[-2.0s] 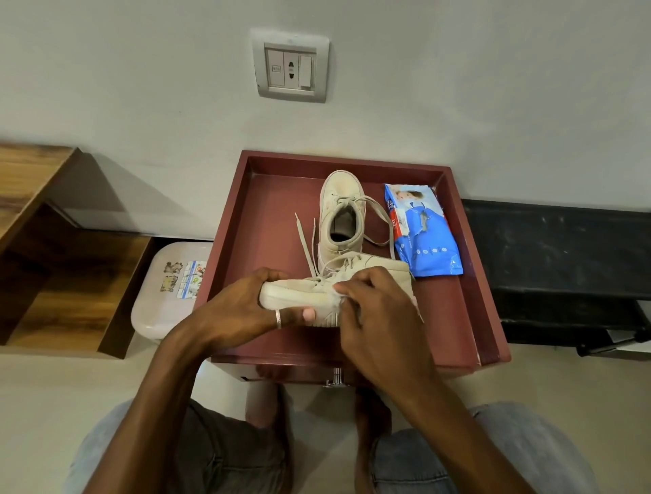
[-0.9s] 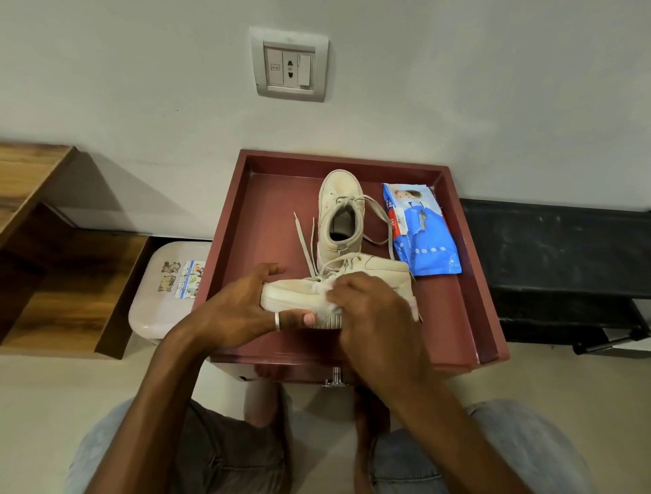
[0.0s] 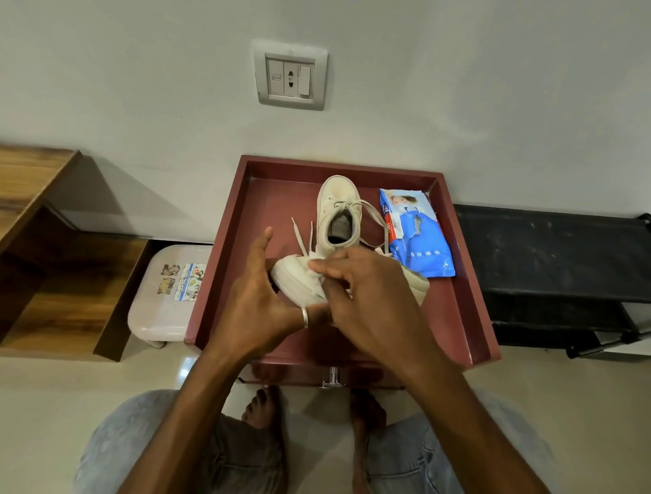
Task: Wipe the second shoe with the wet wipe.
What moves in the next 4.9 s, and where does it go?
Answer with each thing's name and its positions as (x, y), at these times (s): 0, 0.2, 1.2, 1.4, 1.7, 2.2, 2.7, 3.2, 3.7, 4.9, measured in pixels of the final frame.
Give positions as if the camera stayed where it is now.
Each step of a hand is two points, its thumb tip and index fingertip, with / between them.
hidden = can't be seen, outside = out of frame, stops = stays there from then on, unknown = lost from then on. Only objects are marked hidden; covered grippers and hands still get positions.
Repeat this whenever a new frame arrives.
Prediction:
cream sneaker with pink trim: (348, 282) (355, 285) (369, 294) (368, 296) (367, 293) (369, 293) (367, 292) (362, 288) (351, 287) (331, 286)
white wet wipe: (314, 271) (302, 260) (294, 270) (296, 281) (295, 280) (298, 275) (301, 276) (296, 295) (334, 301) (327, 300)
left hand: (329, 315)/(274, 223) (327, 312)/(276, 224) (336, 322)/(277, 230) (333, 321)/(275, 230) (333, 316)/(275, 229) (329, 319)/(274, 228) (329, 316)/(274, 225) (322, 312)/(267, 224) (323, 325)/(269, 223) (309, 309)/(274, 261)
right hand: (322, 274)/(306, 256) (305, 269)/(296, 259) (295, 259)/(295, 274) (302, 271)/(297, 270) (293, 287)/(290, 285) (312, 267)/(299, 267) (316, 267)/(305, 260) (311, 311)/(293, 296) (341, 293)/(325, 295) (338, 295)/(323, 286)

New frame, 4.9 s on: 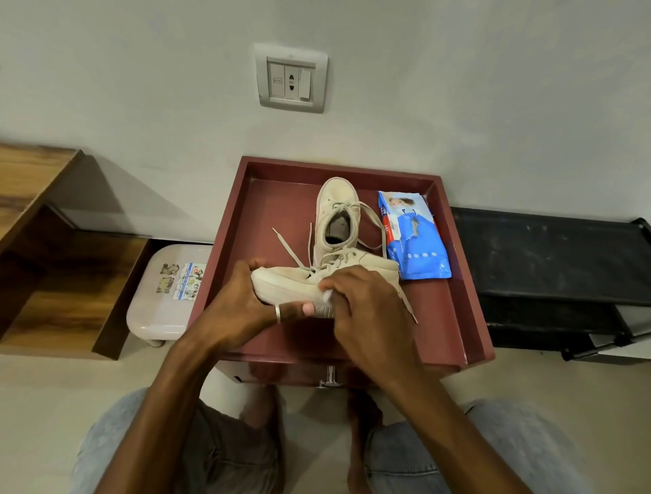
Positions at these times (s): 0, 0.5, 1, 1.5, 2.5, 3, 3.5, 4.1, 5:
cream sneaker with pink trim: (330, 285) (329, 287) (324, 292) (327, 294) (335, 291) (341, 289) (343, 288) (344, 287) (338, 280)
white wet wipe: (325, 298) (372, 302) (390, 297) (399, 297) (271, 276) (264, 261) (269, 255) (274, 261) (310, 295)
left hand: (308, 308)/(274, 260) (306, 309)/(272, 260) (296, 319)/(274, 277) (290, 321)/(277, 283) (297, 310)/(254, 250) (306, 291)/(248, 246) (308, 297)/(239, 249) (306, 297)/(248, 239) (276, 272)/(280, 259)
right hand: (336, 294)/(322, 285) (376, 284)/(366, 278) (397, 292)/(389, 287) (406, 293)/(396, 286) (284, 275)/(270, 265) (273, 279)/(267, 275) (279, 279)/(276, 281) (290, 295)/(280, 289) (326, 290)/(314, 283)

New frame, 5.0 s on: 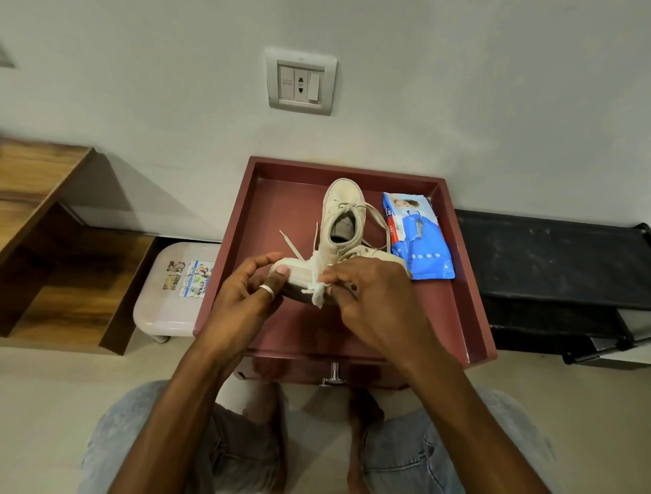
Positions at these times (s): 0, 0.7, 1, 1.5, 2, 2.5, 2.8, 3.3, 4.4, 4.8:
white wet wipe: (317, 291) (306, 282) (344, 294) (350, 299) (347, 297) (360, 302) (313, 296) (352, 299) (369, 301) (389, 293)
left hand: (284, 269)/(288, 256) (291, 266)/(289, 256) (285, 265)/(288, 258) (284, 263)/(288, 257) (298, 261)/(290, 264) (298, 259)/(289, 263) (301, 253)/(288, 265) (302, 262)/(287, 265) (319, 279)/(287, 265) (317, 284)/(286, 272)
right hand: (334, 287)/(321, 279) (317, 289)/(311, 284) (354, 291)/(345, 294) (362, 296)/(352, 295) (353, 295)/(347, 298) (365, 300)/(357, 296) (319, 294)/(318, 293) (354, 293)/(353, 291) (370, 296)/(367, 295) (398, 303)/(395, 298)

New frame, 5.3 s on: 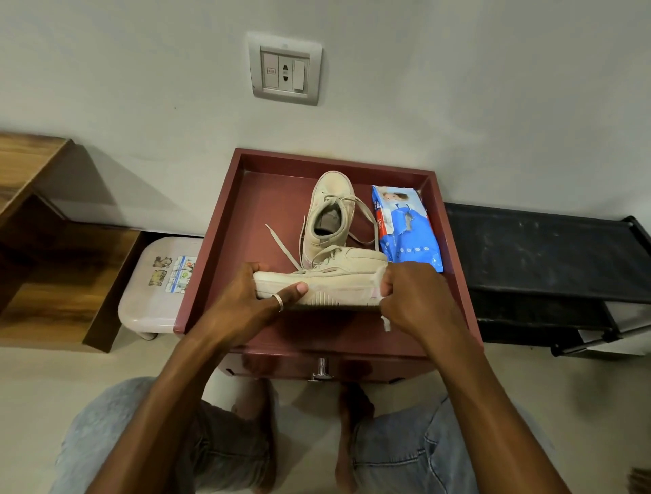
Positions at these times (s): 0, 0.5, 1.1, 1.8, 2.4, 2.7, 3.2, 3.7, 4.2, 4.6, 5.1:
cream sneaker with pink trim: (330, 280) (328, 281) (328, 281) (328, 280) (328, 281) (330, 281) (330, 282) (328, 284) (325, 279) (338, 254) (333, 251)
white wet wipe: (379, 288) (362, 286) (375, 286) (375, 287) (388, 285) (397, 288) (393, 301) (393, 305) (399, 282) (411, 246) (387, 239)
left hand: (300, 283)/(274, 268) (306, 287)/(276, 274) (306, 287)/(276, 275) (307, 286)/(275, 275) (305, 288)/(274, 274) (305, 287)/(275, 274) (310, 294)/(273, 276) (300, 315)/(276, 283) (289, 329)/(283, 276) (290, 308)/(296, 259) (284, 308)/(303, 255)
right hand: (383, 297)/(386, 286) (372, 297)/(369, 290) (384, 292)/(386, 286) (381, 294)/(383, 281) (384, 296)/(389, 268) (396, 286)/(401, 275) (398, 294)/(400, 279) (391, 295)/(394, 293) (397, 266)/(396, 270) (411, 236)/(404, 231) (378, 236)/(384, 227)

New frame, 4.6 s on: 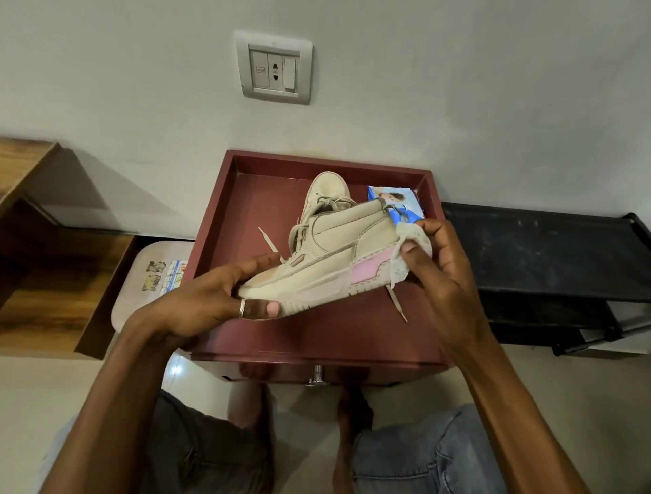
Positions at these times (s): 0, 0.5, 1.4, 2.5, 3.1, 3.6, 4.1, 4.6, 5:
cream sneaker with pink trim: (330, 260) (324, 257) (301, 255) (309, 253) (298, 247) (300, 254) (306, 255) (288, 248) (287, 251)
white wet wipe: (406, 251) (380, 245) (332, 249) (370, 244) (338, 241) (320, 242) (352, 235) (322, 241) (306, 240)
left hand: (280, 317)/(288, 265) (275, 317)/(295, 261) (324, 315)/(298, 215) (331, 312)/(299, 218) (317, 305)/(287, 212) (310, 306)/(291, 217) (323, 316)/(295, 220) (304, 309)/(278, 212) (302, 311)/(281, 213)
right hand: (405, 240)/(399, 235) (370, 241)/(376, 232) (323, 254)/(336, 228) (370, 236)/(370, 258) (349, 252)/(344, 231) (318, 271)/(325, 228) (363, 237)/(344, 224) (342, 264)/(321, 221) (334, 269)/(302, 232)

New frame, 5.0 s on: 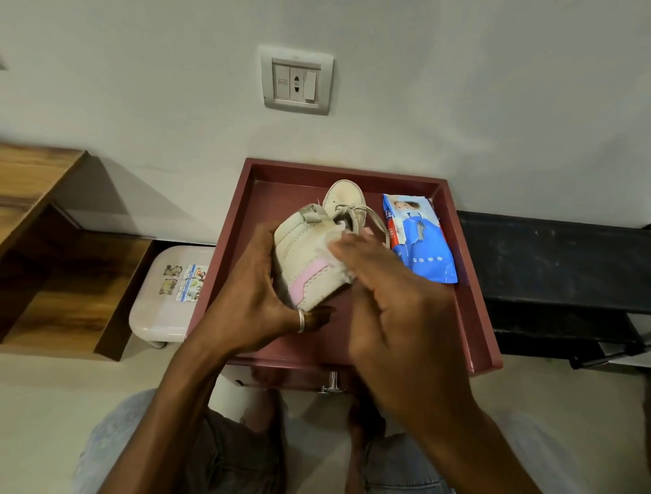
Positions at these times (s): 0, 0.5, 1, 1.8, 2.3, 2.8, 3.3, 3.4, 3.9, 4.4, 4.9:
cream sneaker with pink trim: (312, 258) (318, 263) (322, 261) (329, 265) (328, 265) (322, 261) (323, 259) (324, 262) (329, 273) (341, 287) (347, 290)
white wet wipe: (335, 247) (352, 259) (364, 259) (368, 259) (367, 259) (372, 259) (347, 267) (363, 256) (322, 239) (351, 252) (355, 244)
left hand: (326, 316)/(307, 221) (333, 327)/(314, 228) (337, 323)/(317, 227) (342, 326)/(324, 229) (338, 324)/(322, 227) (335, 322)/(315, 226) (337, 321)/(315, 231) (338, 322)/(317, 228) (329, 327)/(327, 235) (338, 341)/(337, 253) (341, 344)/(345, 257)
right hand: (361, 276)/(330, 239) (377, 267)/(348, 245) (382, 263)/(365, 258) (392, 263)/(371, 250) (386, 266)/(368, 252) (389, 264)/(373, 250) (381, 264)/(359, 252) (382, 262)/(370, 240) (361, 258)/(346, 235) (375, 257)/(357, 241) (384, 245)/(366, 232)

